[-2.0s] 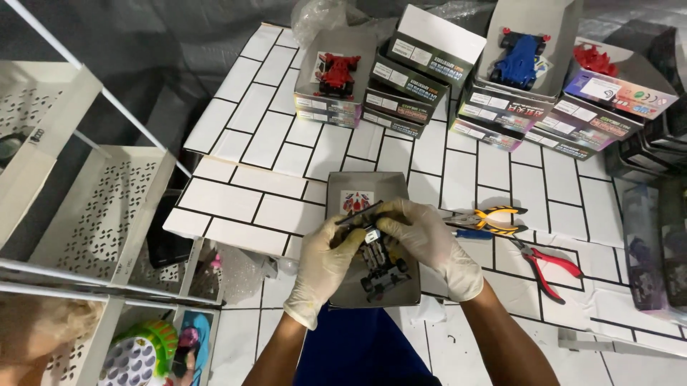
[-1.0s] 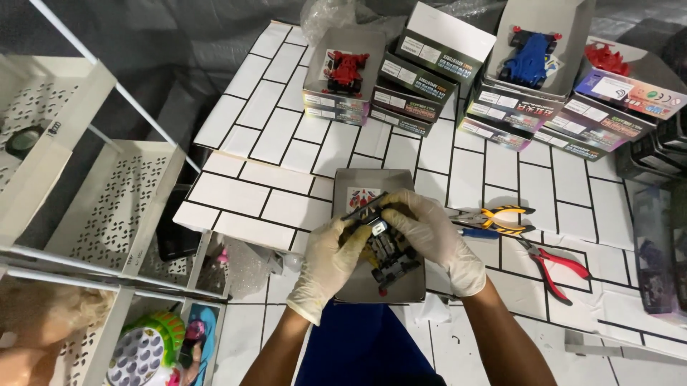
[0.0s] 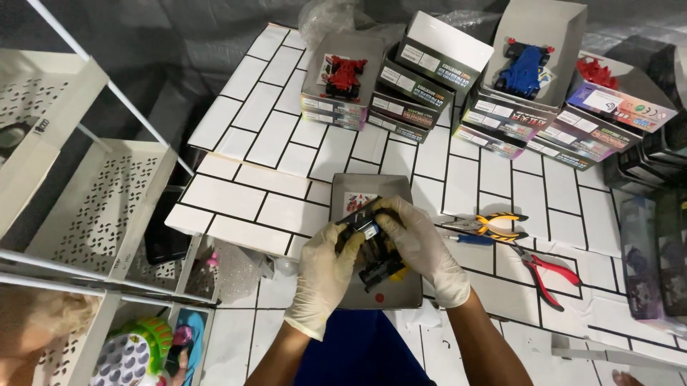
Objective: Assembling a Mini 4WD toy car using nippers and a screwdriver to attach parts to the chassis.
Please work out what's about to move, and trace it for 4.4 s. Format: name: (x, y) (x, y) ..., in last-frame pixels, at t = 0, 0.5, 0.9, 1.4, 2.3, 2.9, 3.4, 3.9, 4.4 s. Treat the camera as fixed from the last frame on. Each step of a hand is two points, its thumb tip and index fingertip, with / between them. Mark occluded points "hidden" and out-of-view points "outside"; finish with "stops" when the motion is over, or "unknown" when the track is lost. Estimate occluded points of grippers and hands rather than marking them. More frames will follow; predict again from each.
left hand: (363, 235)/(352, 232) (366, 229)/(358, 224) (367, 226)/(360, 224) (362, 220)/(355, 218) (363, 229)/(350, 222) (365, 226)/(356, 231) (370, 227)/(360, 219) (367, 232)/(360, 223) (372, 228)/(368, 222)
right hand: (372, 218)/(371, 209) (373, 214)/(372, 207) (379, 209)/(377, 205) (378, 207)/(377, 200) (387, 218)/(384, 209) (387, 227)/(393, 216) (390, 230)/(393, 223) (391, 238)/(393, 225) (395, 225)/(395, 220)

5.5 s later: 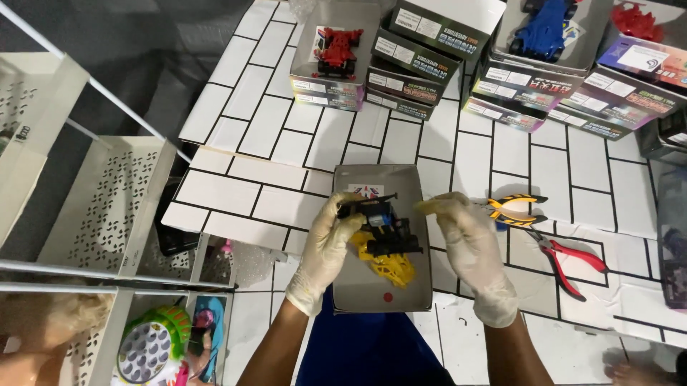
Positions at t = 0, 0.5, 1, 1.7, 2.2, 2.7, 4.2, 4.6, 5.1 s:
black toy car chassis: (383, 227) (382, 220) (390, 213) (379, 215) stops
small silver motor: (379, 219) (383, 205) (387, 195) (382, 208) stops
small black wheel: (343, 211) (341, 207) (328, 210) (339, 245) (345, 253) (347, 249) (347, 242) (360, 246) (366, 265)
left hand: (367, 216)/(367, 204) (364, 215)/(371, 199) (336, 221)/(342, 189) (371, 237)/(367, 230) (372, 247)/(363, 248) (371, 242)/(365, 242) (359, 241)/(351, 228) (369, 255)/(363, 241) (386, 274)/(371, 252)
right hand: (447, 209)/(421, 210) (390, 234)/(395, 220) (395, 209)/(401, 210) (373, 246)/(379, 218) (371, 250)/(364, 237) (377, 242)/(372, 232) (380, 242)/(370, 224) (383, 249)/(372, 232) (393, 266)/(377, 256)

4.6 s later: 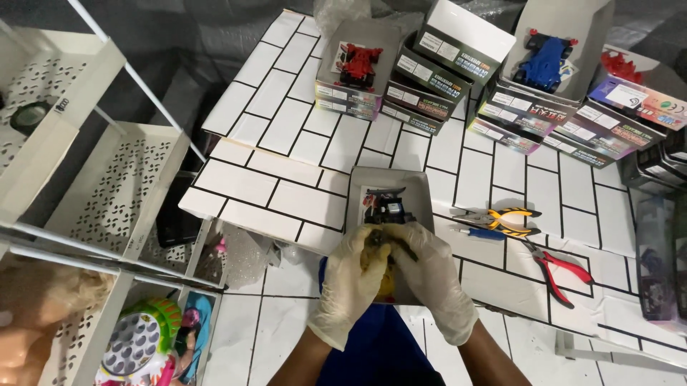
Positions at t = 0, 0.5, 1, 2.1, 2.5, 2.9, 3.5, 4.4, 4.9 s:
small black wheel: (375, 238) (380, 257) (351, 307) (364, 259) (372, 256) (375, 251) (375, 252) (364, 229) (359, 219)
left hand: (385, 245)/(380, 232) (399, 264)/(385, 244) (359, 287)/(364, 297) (387, 251)/(382, 248) (390, 247)/(386, 250) (390, 246)/(386, 247) (389, 245)/(385, 246) (387, 248)/(380, 244) (370, 224)/(366, 210)
right hand: (394, 245)/(385, 227) (403, 260)/(389, 249) (419, 282)/(404, 259) (388, 256)/(386, 242) (396, 252)/(397, 241) (397, 249)/(394, 237) (396, 252)/(394, 239) (399, 250)/(391, 237) (384, 230)/(374, 216)

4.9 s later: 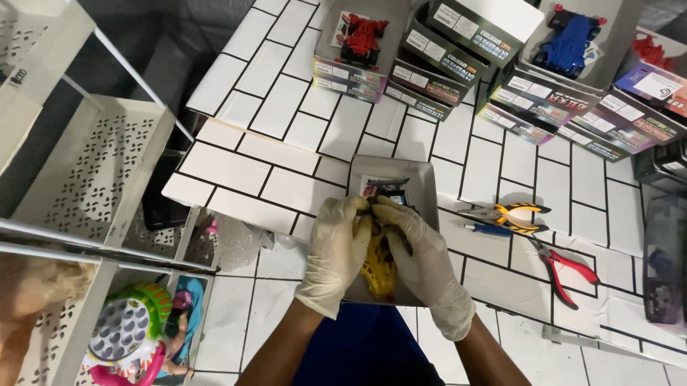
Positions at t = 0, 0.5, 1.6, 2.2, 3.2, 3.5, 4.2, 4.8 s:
black toy car chassis: (391, 198) (394, 217) (382, 221) (389, 230) (379, 232) (374, 227) (371, 211) (371, 211)
yellow and black pliers: (505, 217) (505, 217) (505, 217) (505, 217) (505, 217) (505, 217) (505, 218) (529, 214)
small silver motor: (396, 199) (395, 199) (388, 208) hidden (401, 220) (413, 225) (400, 236) (393, 227)
small black wheel: (360, 214) (367, 201) (367, 201) (367, 201) hidden hidden hidden hidden
left hand: (370, 218)/(367, 204) (373, 225)/(367, 211) (378, 231)/(373, 201) (394, 251)/(392, 217) (376, 237)/(363, 205) (386, 239)/(369, 206) (401, 246)/(407, 229) (393, 236)/(400, 223)
right hand: (387, 228)/(376, 213) (399, 266)/(399, 230) (387, 270)/(383, 241) (395, 234)/(404, 212) (402, 225)/(407, 218) (420, 231)/(425, 220) (520, 242)/(510, 215) (532, 224)/(534, 223)

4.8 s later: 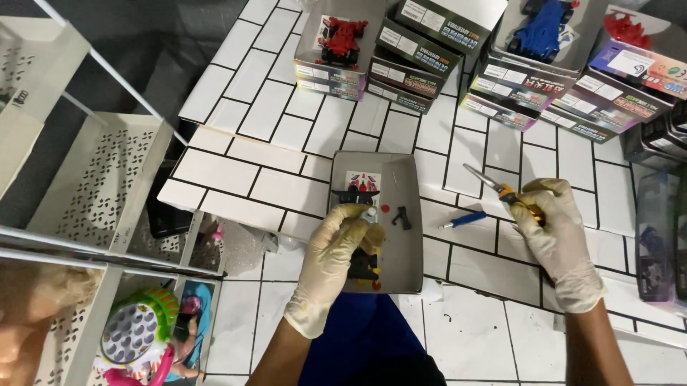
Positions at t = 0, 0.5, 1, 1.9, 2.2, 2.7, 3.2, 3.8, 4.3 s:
yellow and black pliers: (511, 198) (426, 242) (412, 246) (402, 264) (399, 268) (407, 262) (426, 261) (532, 168) (557, 175)
small silver motor: (369, 216) (357, 220) (350, 223) (360, 222) (361, 222) (367, 220) hidden hidden (378, 227)
left hand: (366, 223)/(375, 211) (353, 228)/(361, 208) (351, 231)/(358, 214) (358, 233)/(364, 220) (359, 231)/(366, 220) (365, 230)/(372, 219) (363, 228)/(367, 215) (374, 227)/(379, 228) (378, 232)/(376, 217)
right hand: (514, 208)/(517, 207) (433, 260)/(442, 258) (414, 266)/(425, 256) (403, 282)/(408, 278) (399, 289)/(404, 284) (411, 283)/(416, 282) (433, 279)/(441, 273) (529, 171)/(534, 179) (547, 180)/(578, 184)

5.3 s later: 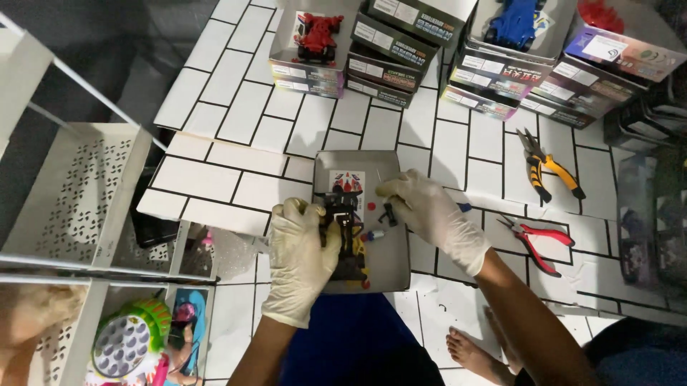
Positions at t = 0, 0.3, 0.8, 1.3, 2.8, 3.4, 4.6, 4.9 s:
black toy car chassis: (340, 223) (343, 222) (349, 225) (348, 212) (346, 216) (352, 223) (355, 223) (356, 210)
left hand: (331, 226)/(321, 218) (338, 235)/(323, 226) (346, 237)/(333, 199) (357, 226)/(347, 190) (339, 214)/(342, 194) (346, 221)/(350, 197) (352, 232)/(352, 206) (360, 224)/(359, 193)
right hand: (393, 200)/(382, 196) (357, 221)/(361, 206) (360, 214)/(366, 190) (353, 213)/(353, 194) (375, 204)/(372, 192) (364, 215)/(365, 204) (366, 222)/(372, 219) (363, 219)/(376, 211)

